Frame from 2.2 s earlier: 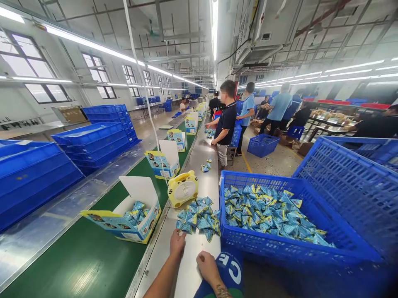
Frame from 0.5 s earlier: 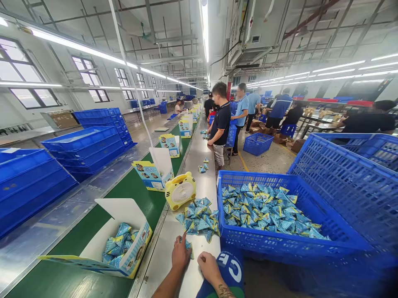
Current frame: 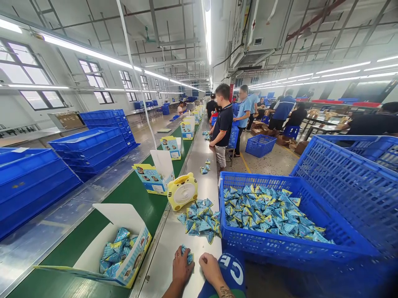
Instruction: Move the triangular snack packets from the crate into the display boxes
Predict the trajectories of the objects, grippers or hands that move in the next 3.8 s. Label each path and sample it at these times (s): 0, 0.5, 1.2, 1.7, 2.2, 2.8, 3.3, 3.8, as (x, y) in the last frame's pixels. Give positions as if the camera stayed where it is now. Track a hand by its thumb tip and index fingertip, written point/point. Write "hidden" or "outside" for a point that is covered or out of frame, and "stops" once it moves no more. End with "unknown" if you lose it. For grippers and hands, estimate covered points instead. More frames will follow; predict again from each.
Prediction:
blue and yellow triangular snack packet: (188, 256) (188, 259) (189, 260) (189, 261) (165, 220) hidden hidden hidden
blue and yellow triangular snack packet: hidden hidden hidden hidden hidden hidden (196, 228) (189, 249)
left hand: (190, 263)/(189, 251) (189, 268)/(191, 256) (191, 267)/(192, 259) (191, 260)/(191, 254) (162, 214)/(165, 214) (148, 182)/(153, 182) (199, 231)/(196, 221) (189, 253)/(189, 240)

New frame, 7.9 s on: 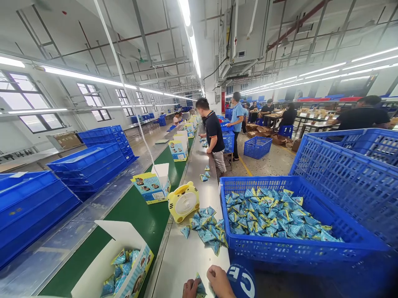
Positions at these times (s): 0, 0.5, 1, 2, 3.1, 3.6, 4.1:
blue and yellow triangular snack packet: hidden (200, 287) (164, 225) hidden hidden hidden hidden
right hand: (210, 274)/(208, 279) (210, 274)/(208, 278) (210, 273)/(208, 279) (207, 270)/(205, 275) (252, 227)/(251, 231) unknown

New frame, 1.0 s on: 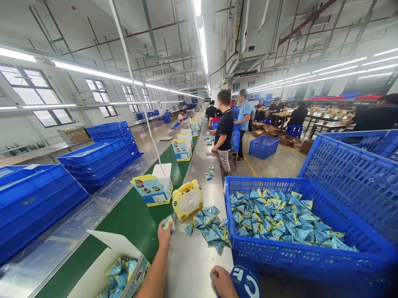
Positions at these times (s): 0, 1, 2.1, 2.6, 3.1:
left hand: (172, 218)/(167, 219) (163, 199)/(163, 199) (189, 239)/(185, 233) (189, 242)/(186, 234) (189, 244)/(187, 234)
right hand: (213, 273)/(211, 279) (210, 269)/(208, 274) (258, 230)/(257, 234) unknown

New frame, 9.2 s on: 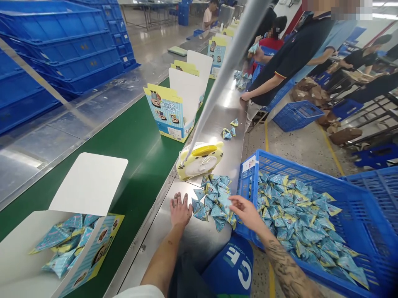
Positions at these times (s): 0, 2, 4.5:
right hand: (230, 205)/(228, 201) (273, 195)/(275, 192) (263, 206)/(268, 213)

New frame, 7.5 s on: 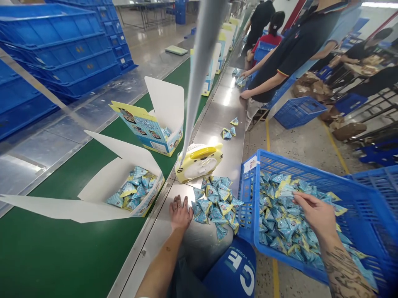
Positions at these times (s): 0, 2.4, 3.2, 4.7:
blue and yellow triangular snack packet: hidden (290, 211) (210, 246) (199, 257)
right hand: (294, 195)/(293, 193) (296, 207)/(299, 222) (210, 237)/(211, 239) (197, 255)/(204, 263)

